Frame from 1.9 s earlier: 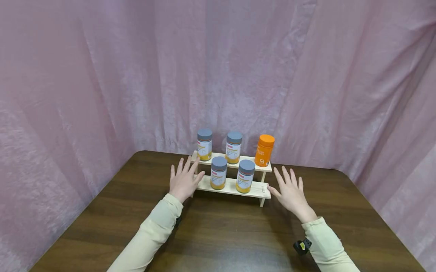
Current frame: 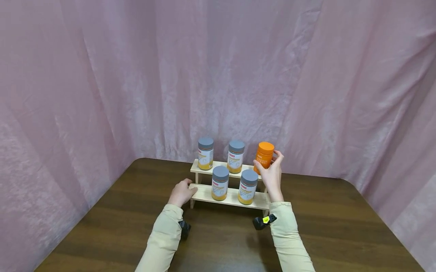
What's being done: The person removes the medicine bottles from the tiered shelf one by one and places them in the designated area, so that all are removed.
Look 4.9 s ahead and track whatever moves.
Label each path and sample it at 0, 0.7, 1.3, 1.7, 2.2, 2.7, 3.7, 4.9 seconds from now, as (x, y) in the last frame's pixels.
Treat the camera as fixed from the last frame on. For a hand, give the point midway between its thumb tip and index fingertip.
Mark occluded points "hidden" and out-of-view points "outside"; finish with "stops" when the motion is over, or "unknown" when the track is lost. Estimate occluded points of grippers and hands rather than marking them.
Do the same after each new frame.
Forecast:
orange medicine bottle: (264, 158) (265, 157) (277, 160) (283, 164) (292, 166) (294, 172) (291, 187) (293, 186)
right hand: (262, 156) (264, 155) (276, 158) (282, 163) (290, 166) (292, 172) (291, 184) (294, 173)

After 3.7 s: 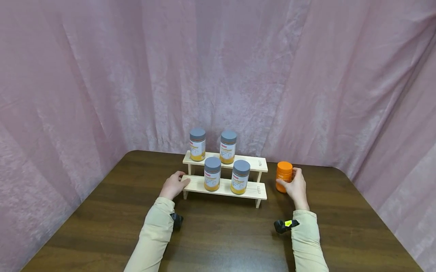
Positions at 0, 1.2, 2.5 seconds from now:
right hand: (283, 174) (286, 164) (234, 139)

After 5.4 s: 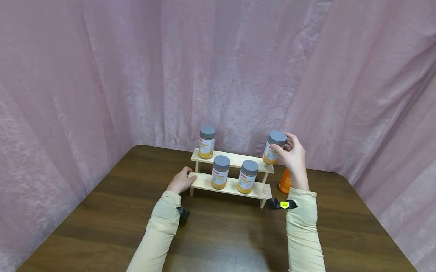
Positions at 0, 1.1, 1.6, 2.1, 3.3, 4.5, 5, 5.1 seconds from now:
gray-lidded bottle with yellow base: (274, 147) (297, 161) (311, 164) (319, 165) (310, 183) stops
right hand: (275, 139) (298, 153) (311, 155) (320, 158) (313, 177) (319, 167) (308, 160) (301, 159)

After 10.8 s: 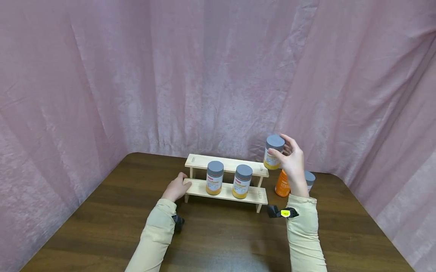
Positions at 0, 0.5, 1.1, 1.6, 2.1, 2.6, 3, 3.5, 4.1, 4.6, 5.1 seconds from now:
gray-lidded bottle with yellow base: (273, 152) (291, 159) (307, 168) (324, 172) (329, 180) (325, 189) stops
right hand: (273, 141) (291, 146) (307, 155) (324, 159) (330, 169) (327, 179) (328, 183) (326, 184) (328, 185) (329, 173) (295, 163)

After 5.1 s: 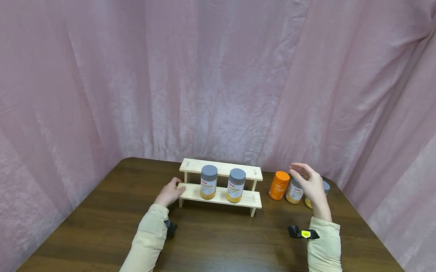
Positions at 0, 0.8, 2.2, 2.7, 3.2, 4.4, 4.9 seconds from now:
gray-lidded bottle with yellow base: (236, 185) (236, 185) (248, 180) (263, 176) (276, 180) (282, 196) (281, 200)
right hand: (288, 167) (243, 172) (249, 170) (266, 167) (279, 171) (283, 185) (283, 190)

